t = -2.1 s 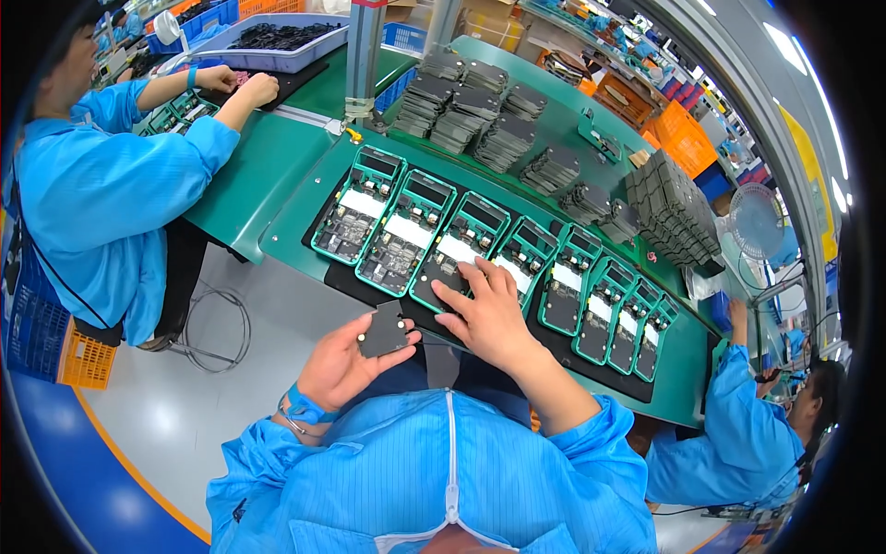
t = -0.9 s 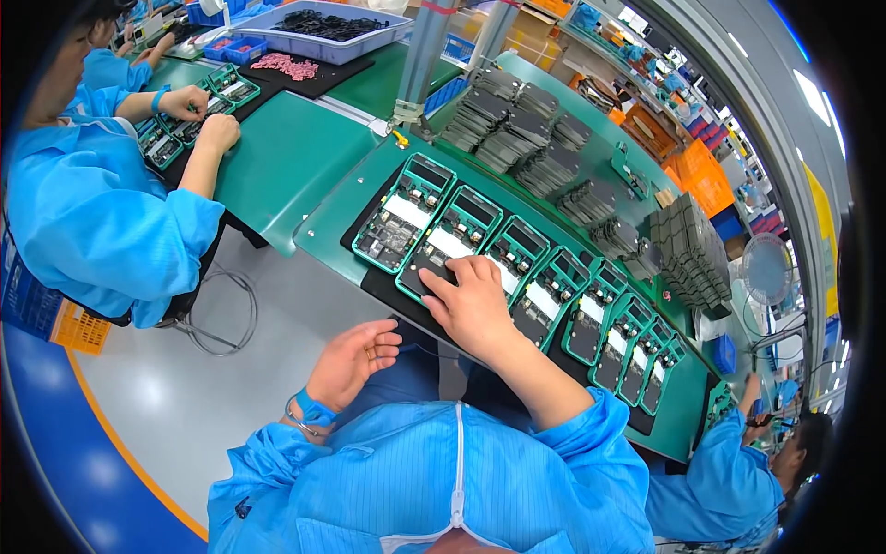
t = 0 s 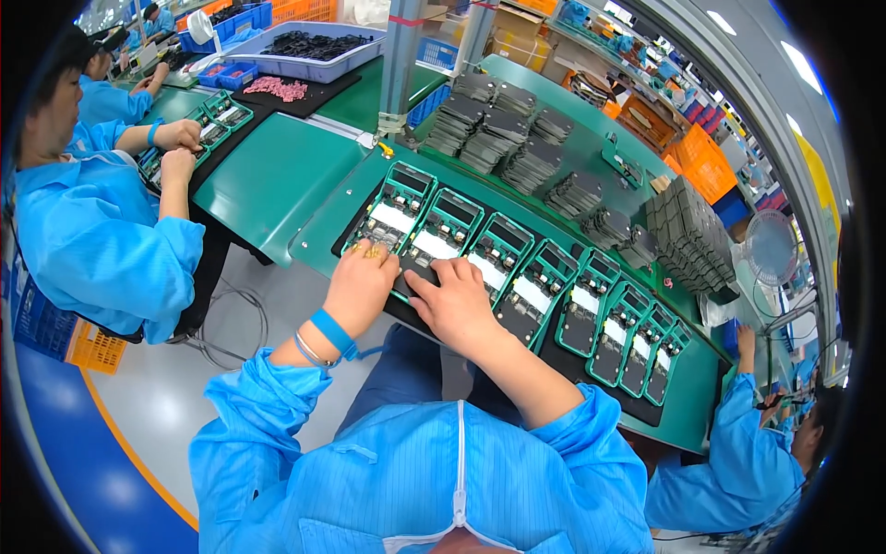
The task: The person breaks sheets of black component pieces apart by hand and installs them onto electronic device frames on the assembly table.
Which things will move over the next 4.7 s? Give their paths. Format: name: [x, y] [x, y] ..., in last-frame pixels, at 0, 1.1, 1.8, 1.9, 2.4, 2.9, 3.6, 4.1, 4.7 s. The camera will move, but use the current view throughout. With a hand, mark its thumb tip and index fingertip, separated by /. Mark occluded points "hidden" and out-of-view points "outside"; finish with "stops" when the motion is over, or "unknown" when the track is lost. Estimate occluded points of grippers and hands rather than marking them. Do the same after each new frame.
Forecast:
black cover plate: hidden hidden [644, 240] [649, 238] [435, 258] [368, 257] [379, 251] stops
left hand: [390, 277]/[390, 267] [312, 308]/[332, 276] [366, 273]/[339, 231] [371, 275]/[339, 230] [382, 299]/[332, 236] [380, 310]/[330, 250] [384, 310]/[337, 250] [382, 303]/[331, 234] [380, 298]/[329, 234]
right hand: [417, 303]/[410, 276] [629, 241]/[638, 224] [647, 260]/[650, 231] [650, 259]/[654, 229] [448, 291]/[445, 246] [381, 285]/[378, 255] [376, 376]/[371, 355] [502, 388]/[512, 371] [510, 380]/[527, 363]

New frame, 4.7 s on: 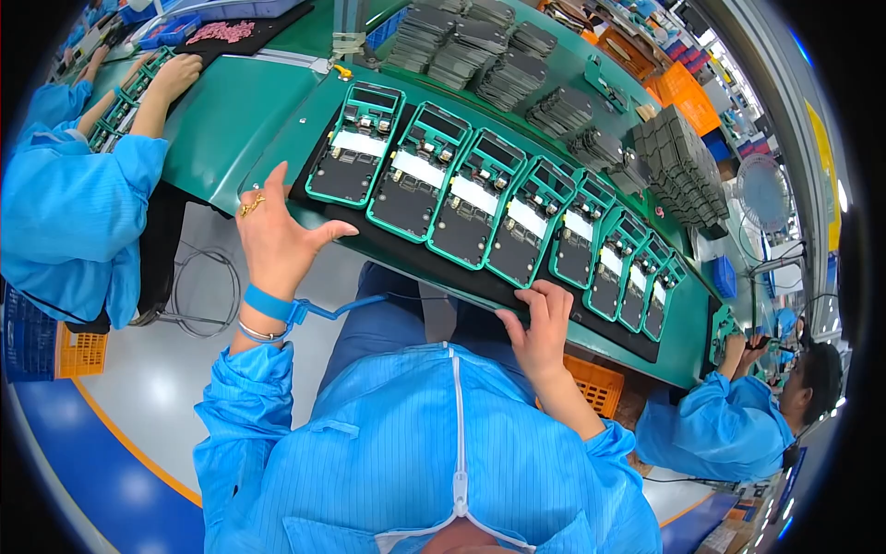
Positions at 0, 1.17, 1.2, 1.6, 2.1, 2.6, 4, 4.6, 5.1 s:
black mat with four green device frames: hidden [211, 103] [211, 103] [211, 103] [211, 103] [211, 103] [263, 113] [262, 110] [244, 107]
left hand: [351, 234]/[285, 168] [310, 129]/[307, 131] [306, 131]/[305, 135] [322, 150]/[320, 139] [340, 143]/[354, 124] [266, 163]/[266, 139] [245, 184]/[237, 177] [238, 190]/[226, 187] [235, 186]/[233, 168]
right hand: [503, 314]/[521, 295] [503, 312]/[518, 298] [503, 312]/[517, 299] [501, 309]/[513, 301] [510, 300]/[520, 299] [371, 301]/[367, 285] [369, 282]/[378, 280] [319, 334]/[334, 336] [325, 441]/[339, 449]

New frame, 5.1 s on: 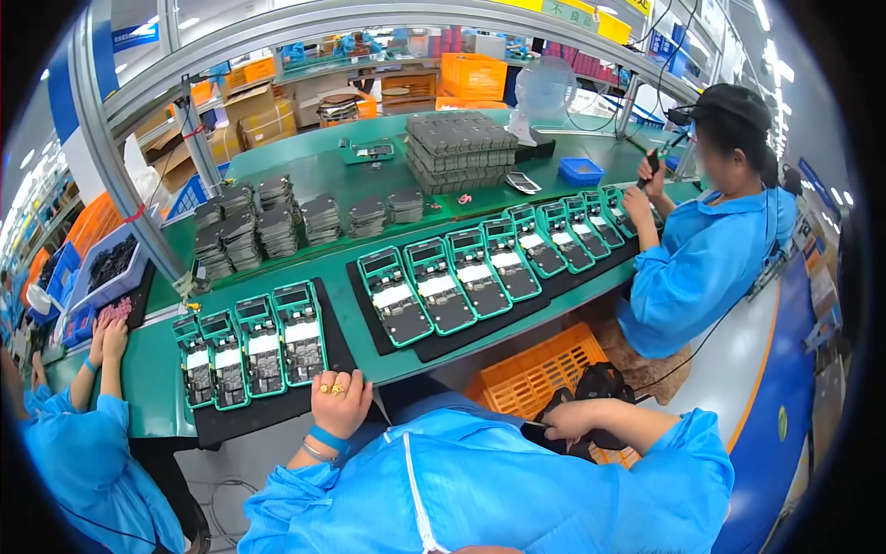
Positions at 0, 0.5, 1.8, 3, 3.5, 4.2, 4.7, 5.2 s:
black smartphone: [543, 436] [518, 314] [479, 352] [515, 446] hidden hidden hidden hidden
left hand: [368, 384]/[358, 376] [363, 383]/[356, 375] [360, 387]/[353, 376] [354, 380]/[346, 372] [351, 377]/[344, 367] [368, 391]/[367, 379] [359, 396]/[365, 379] [357, 390]/[362, 374]
right hand: [546, 439]/[553, 439] [563, 323]/[549, 325] [523, 345]/[511, 350] [523, 460]/[533, 454] [513, 467]/[514, 454] [478, 470]/[478, 462] [466, 457]/[469, 446] [463, 442]/[462, 427]

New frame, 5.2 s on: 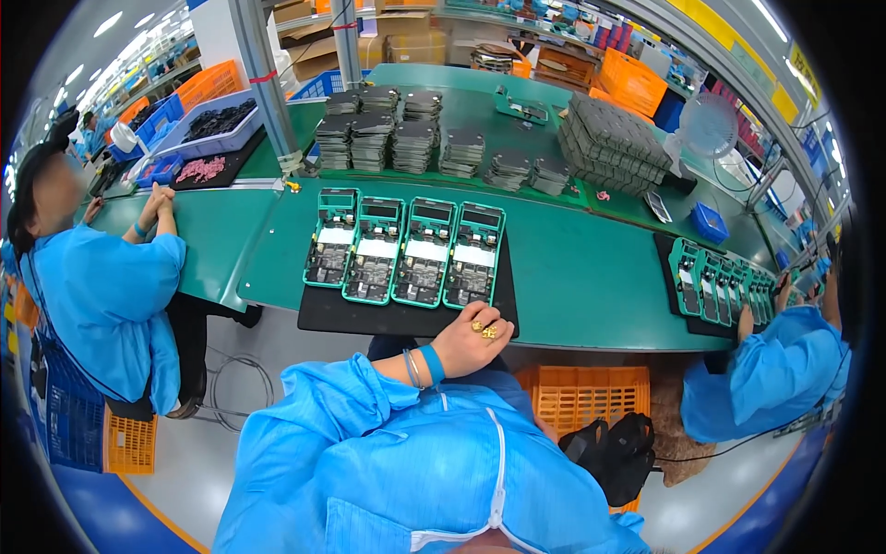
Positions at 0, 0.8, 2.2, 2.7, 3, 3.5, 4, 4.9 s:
small stack of black cover plates: hidden hidden [478, 279] [418, 365] [442, 368] [425, 363] [419, 358] [386, 350]
left hand: [497, 342]/[513, 327] [456, 348]/[453, 322] [423, 331]/[433, 323] [396, 337]/[432, 338] [429, 355]/[451, 349] [413, 354]/[443, 344] [415, 359]/[434, 340] [377, 347]/[396, 327]
right hand: [528, 431]/[531, 416] [592, 309]/[590, 298] [500, 282]/[493, 233] [435, 390]/[425, 339] [457, 395]/[447, 357] [477, 310]/[470, 286] [456, 353]/[442, 315] [421, 323]/[409, 293]

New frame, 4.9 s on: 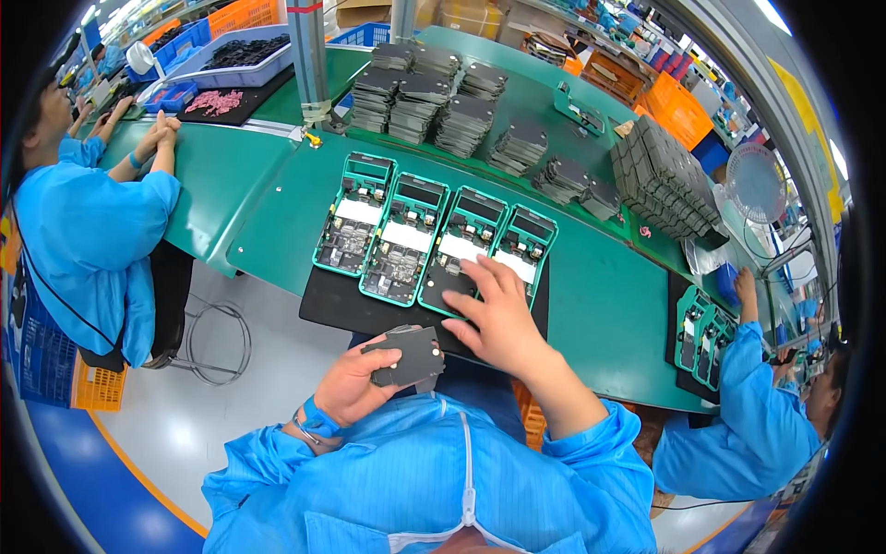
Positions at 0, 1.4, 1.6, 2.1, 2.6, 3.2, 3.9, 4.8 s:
small stack of black cover plates: [404, 357] [345, 347] [342, 346] [326, 340] [322, 348] [319, 326] [325, 331] [324, 335]
black cover plate: hidden [381, 274] [398, 262] stops
black cover plate: hidden hidden hidden [334, 257] [332, 251] [349, 229] stops
left hand: [396, 355]/[418, 332] [342, 351]/[364, 325] [339, 350]/[359, 325] [320, 336]/[344, 315] [312, 346]/[332, 324] [309, 327]/[328, 296] [310, 331]/[334, 301] [312, 331]/[351, 309]
right hand: [447, 334]/[441, 299] [400, 310]/[391, 278] [389, 340]/[369, 297] [371, 287]/[358, 256] [360, 280]/[351, 253] [425, 368]/[393, 365] [479, 316]/[450, 355] [502, 331]/[484, 369]

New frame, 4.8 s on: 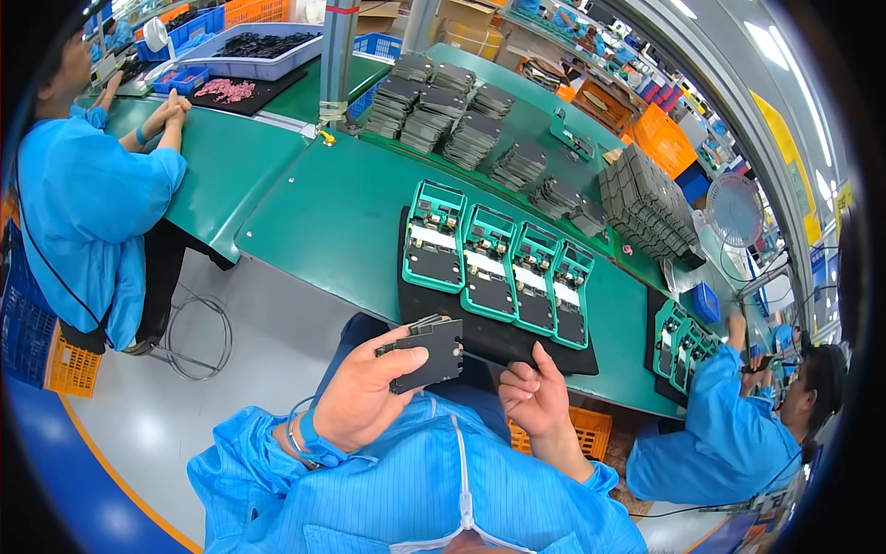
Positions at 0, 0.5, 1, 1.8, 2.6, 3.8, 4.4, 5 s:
small stack of black cover plates: [424, 355] [408, 337] [387, 307] [399, 304] [355, 297] [357, 288] [381, 233] [499, 146]
left hand: [421, 353]/[441, 328] [399, 333]/[424, 317] [381, 303]/[408, 298] [398, 300]/[422, 299] [352, 287]/[383, 290] [358, 281]/[386, 280] [369, 232]/[398, 239] [356, 248]/[361, 220]
right hand: [542, 342]/[535, 374] [532, 347]/[531, 383] [519, 344]/[500, 367] [510, 344]/[488, 346] [547, 380]/[484, 294] [356, 348]/[394, 271] [397, 260]/[393, 209] [496, 170]/[501, 136]

